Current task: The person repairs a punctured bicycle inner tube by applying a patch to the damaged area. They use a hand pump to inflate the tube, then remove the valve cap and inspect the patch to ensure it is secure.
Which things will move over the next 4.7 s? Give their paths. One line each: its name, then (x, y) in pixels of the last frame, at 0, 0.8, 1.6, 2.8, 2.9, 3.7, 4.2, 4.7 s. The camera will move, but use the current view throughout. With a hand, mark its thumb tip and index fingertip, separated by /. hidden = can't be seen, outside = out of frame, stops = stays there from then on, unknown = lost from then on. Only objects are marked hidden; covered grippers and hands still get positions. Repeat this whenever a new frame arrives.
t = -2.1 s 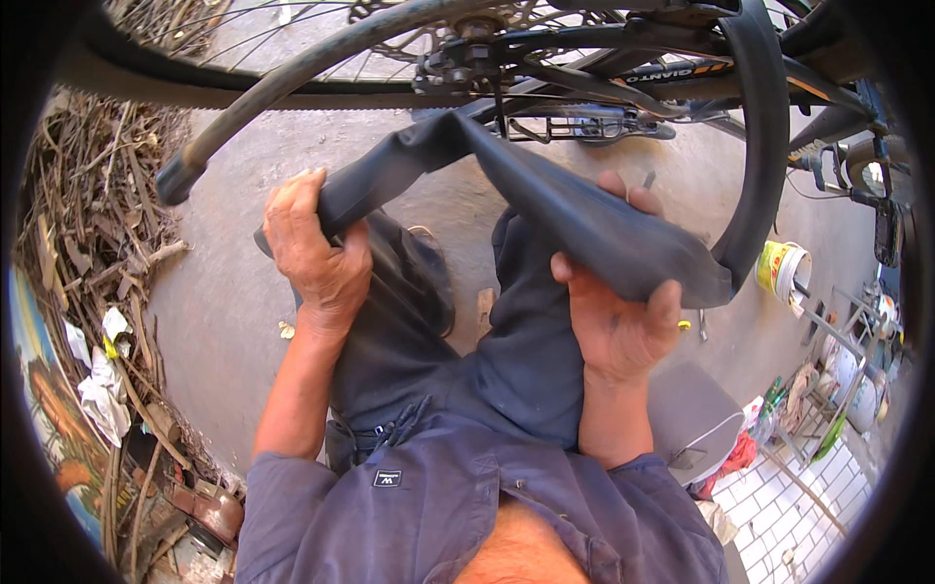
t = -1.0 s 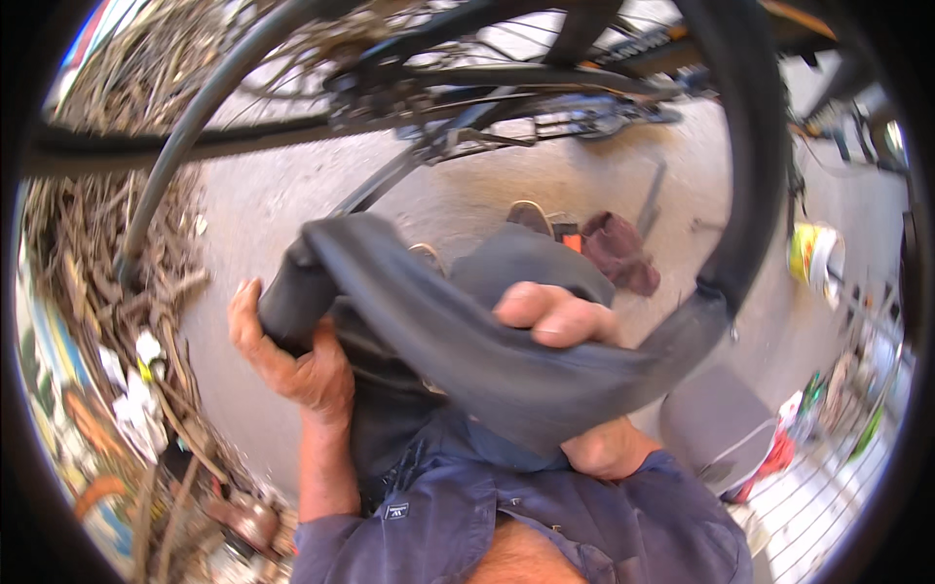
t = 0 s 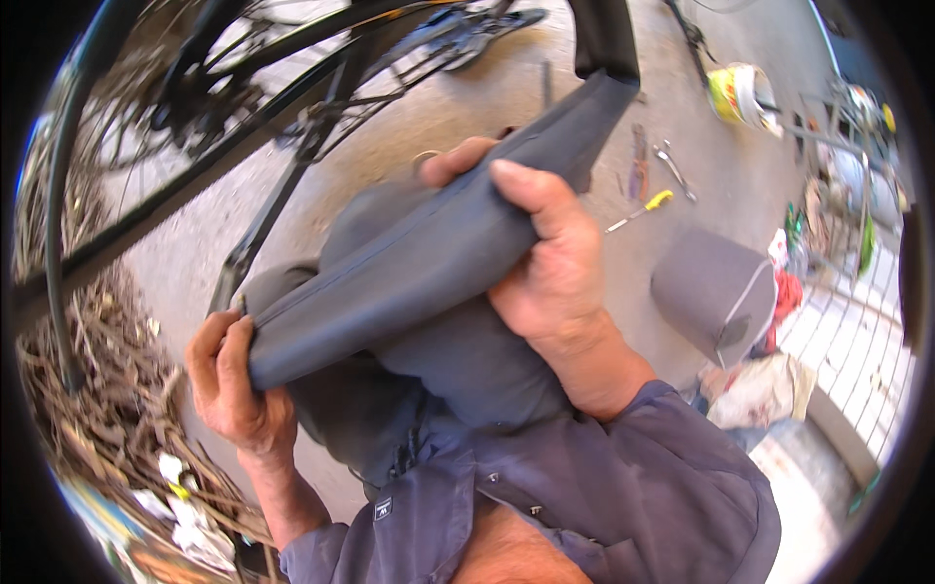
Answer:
black bicycle inner tube: (431, 255) (404, 354) (407, 359) (393, 370) (398, 366) (441, 345) (456, 455) (465, 467)
left hand: (259, 360)/(245, 319) (293, 411)/(273, 388) (283, 404)/(251, 379) (255, 387)/(240, 392) (263, 387)/(248, 392) (272, 303)/(287, 299) (263, 353)/(263, 334) (271, 373)/(269, 350)
right hand: (518, 168)/(455, 156) (599, 179)/(565, 171) (597, 168)/(567, 158) (734, 149)/(710, 118) (726, 143)/(705, 116) (699, 136)/(673, 122) (686, 137)/(636, 131) (669, 130)/(621, 128)

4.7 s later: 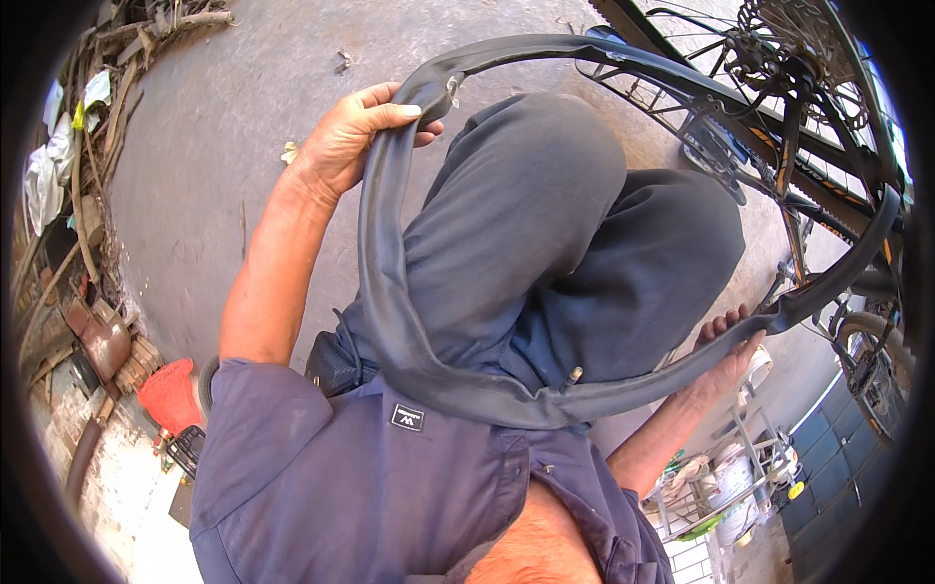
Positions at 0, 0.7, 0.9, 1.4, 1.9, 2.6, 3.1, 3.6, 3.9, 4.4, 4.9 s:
black bicycle inner tube: (453, 388) (450, 391) (443, 392) (428, 366) (377, 275) (414, 298) (425, 279) (445, 298) (452, 301) (471, 300) (486, 289)
left hand: (415, 109)/(426, 94) (413, 131)/(424, 106) (407, 133)/(421, 110) (382, 146)/(406, 111) (397, 134)/(437, 88) (439, 180)/(443, 131) (423, 312)/(403, 269) (433, 330)/(456, 291) (438, 345)/(466, 303) (460, 351)/(473, 320) (475, 312)/(497, 287)
right hand: (763, 331)/(743, 305) (760, 320)/(748, 308) (785, 336)/(789, 332) (668, 78)/(664, 71) (507, 91)/(478, 31) (568, 16)/(572, 13) unknown

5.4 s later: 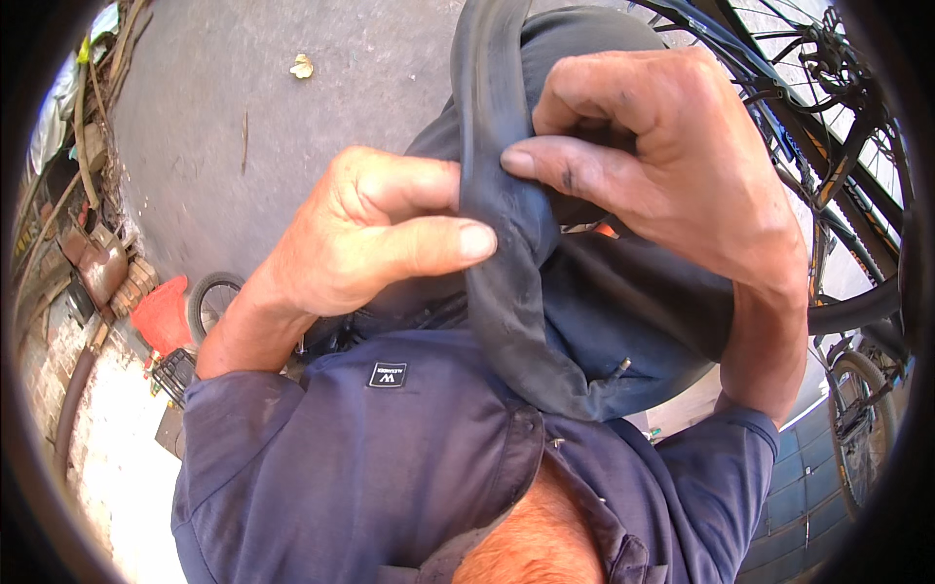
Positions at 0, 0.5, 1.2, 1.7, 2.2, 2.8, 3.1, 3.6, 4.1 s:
black bicycle inner tube: (511, 219) (495, 208) (574, 150) (516, 168) (539, 142) (485, 141) (484, 146) (498, 159) (541, 163)
left hand: (494, 237)/(522, 210) (467, 289)/(512, 248) (369, 407)/(415, 346) (692, 44)/(673, 40) outside/(671, 18) (582, 8)/(587, 43) (582, 13)/(577, 43) (630, 56)/(627, 57) outside/(696, 10)
right hand: (509, 180)/(556, 155) (540, 58)/(546, 121) outside outside outside outside outside (677, 7)/(660, 26) outside/(710, 25)

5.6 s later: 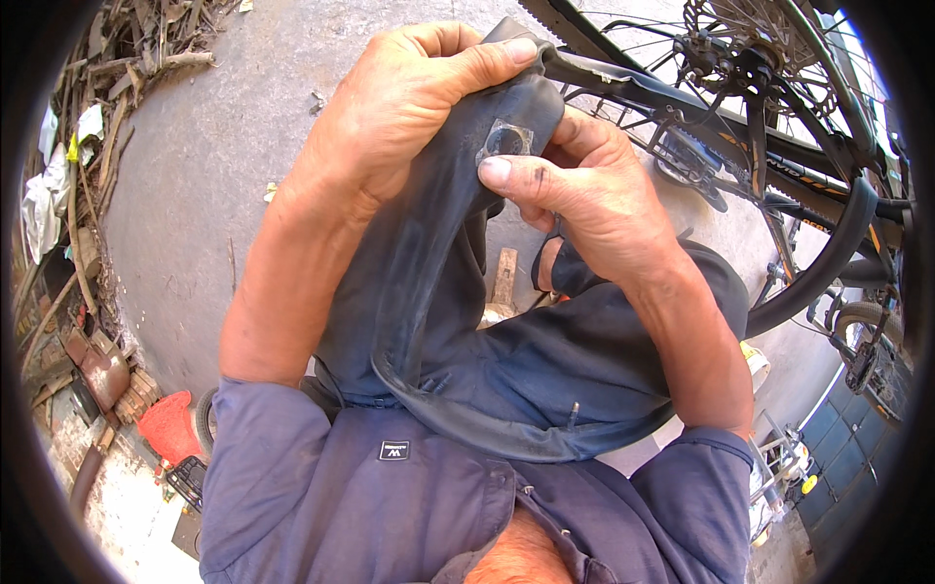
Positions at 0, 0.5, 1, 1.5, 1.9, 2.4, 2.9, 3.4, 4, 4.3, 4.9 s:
black bicycle inner tube: (419, 255) (425, 254) (425, 249) (428, 245) (434, 244) stops
left hand: (519, 44)/(519, 73) (505, 33)/(527, 72) (496, 34)/(518, 58) (487, 28)/(509, 50) (496, 24)/(517, 45) (505, 31)/(521, 46) (500, 23)/(519, 48) (494, 22)/(515, 46) (494, 28)/(516, 44) (482, 23)/(509, 38) (477, 19)/(503, 36)
right hand: (492, 169)/(495, 161) (539, 110)/(527, 123) (526, 138)/(510, 126) (520, 135)/(523, 116) (539, 145)/(536, 74) (553, 145)/(522, 111) (523, 163)/(515, 99) (517, 171)/(547, 135) (537, 142)/(556, 124) (533, 144)/(547, 105) (510, 155)/(540, 135)

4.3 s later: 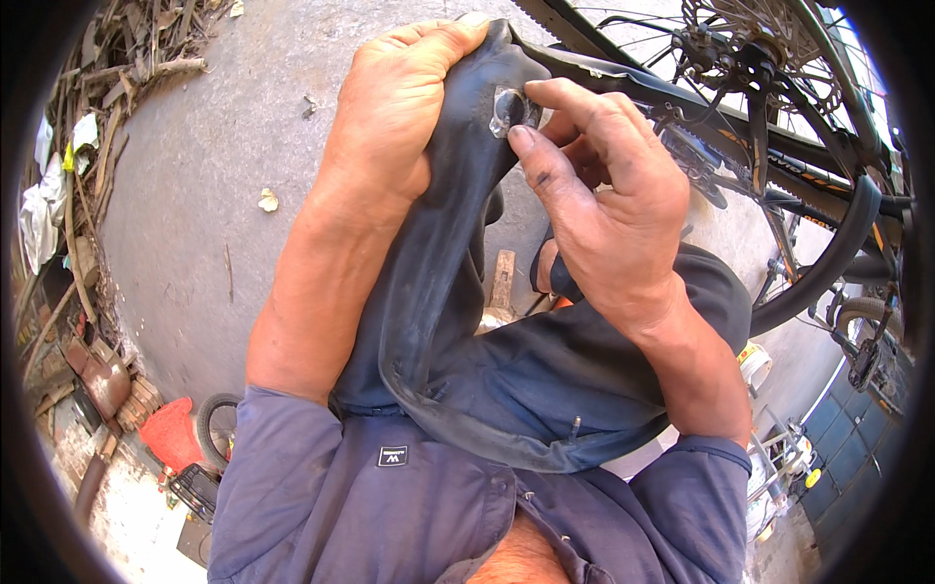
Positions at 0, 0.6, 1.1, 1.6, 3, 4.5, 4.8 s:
black bicycle inner tube: (431, 255) (432, 255) (434, 257) (432, 257) (473, 250) (491, 252) (494, 254)
left hand: (471, 21)/(500, 36) (465, 17)/(493, 34) (473, 15)/(499, 37) (476, 17)/(506, 53) (498, 68)/(539, 76) (551, 94)/(561, 107) (561, 97)/(568, 112)
right hand: (527, 147)/(541, 105) (503, 159)/(534, 137) (531, 123)/(552, 121) (553, 98)/(527, 109) (591, 83)/(566, 104) (574, 140)/(583, 113) (590, 137)/(596, 120)

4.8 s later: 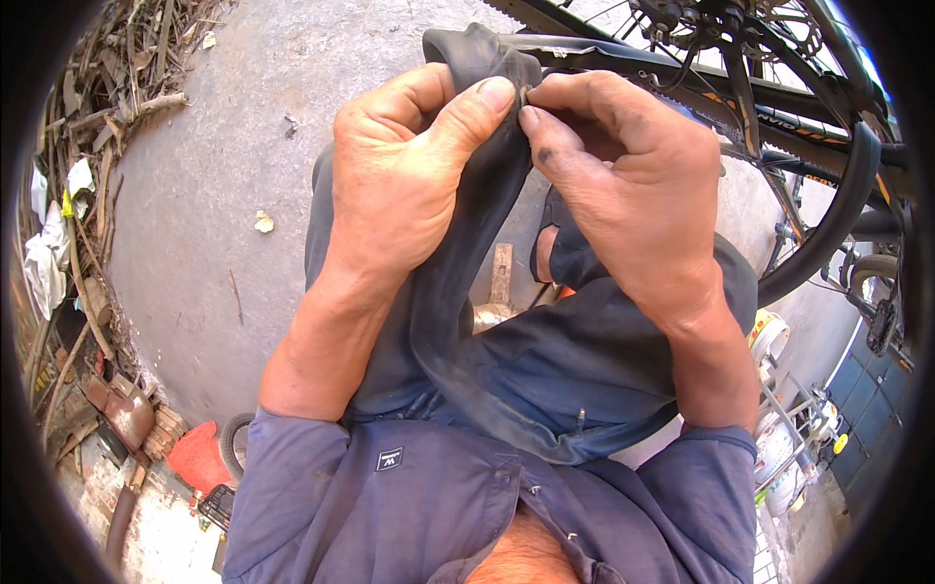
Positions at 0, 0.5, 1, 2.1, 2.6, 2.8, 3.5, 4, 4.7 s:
left hand: (500, 82)/(513, 97) (505, 93)/(516, 90) (494, 85)/(508, 87) (453, 79)/(484, 70) (443, 78)/(480, 69) (438, 76)/(476, 67) (436, 76)/(476, 71) (478, 89)/(509, 83) (524, 125)/(489, 163)
right hand: (543, 119)/(548, 99) (550, 111)/(550, 95) (528, 115)/(530, 101) (520, 103)/(512, 96) (520, 105)/(507, 99) (516, 108)/(506, 99) (517, 107)/(502, 106) (505, 126)/(519, 127) (556, 139)/(553, 141)

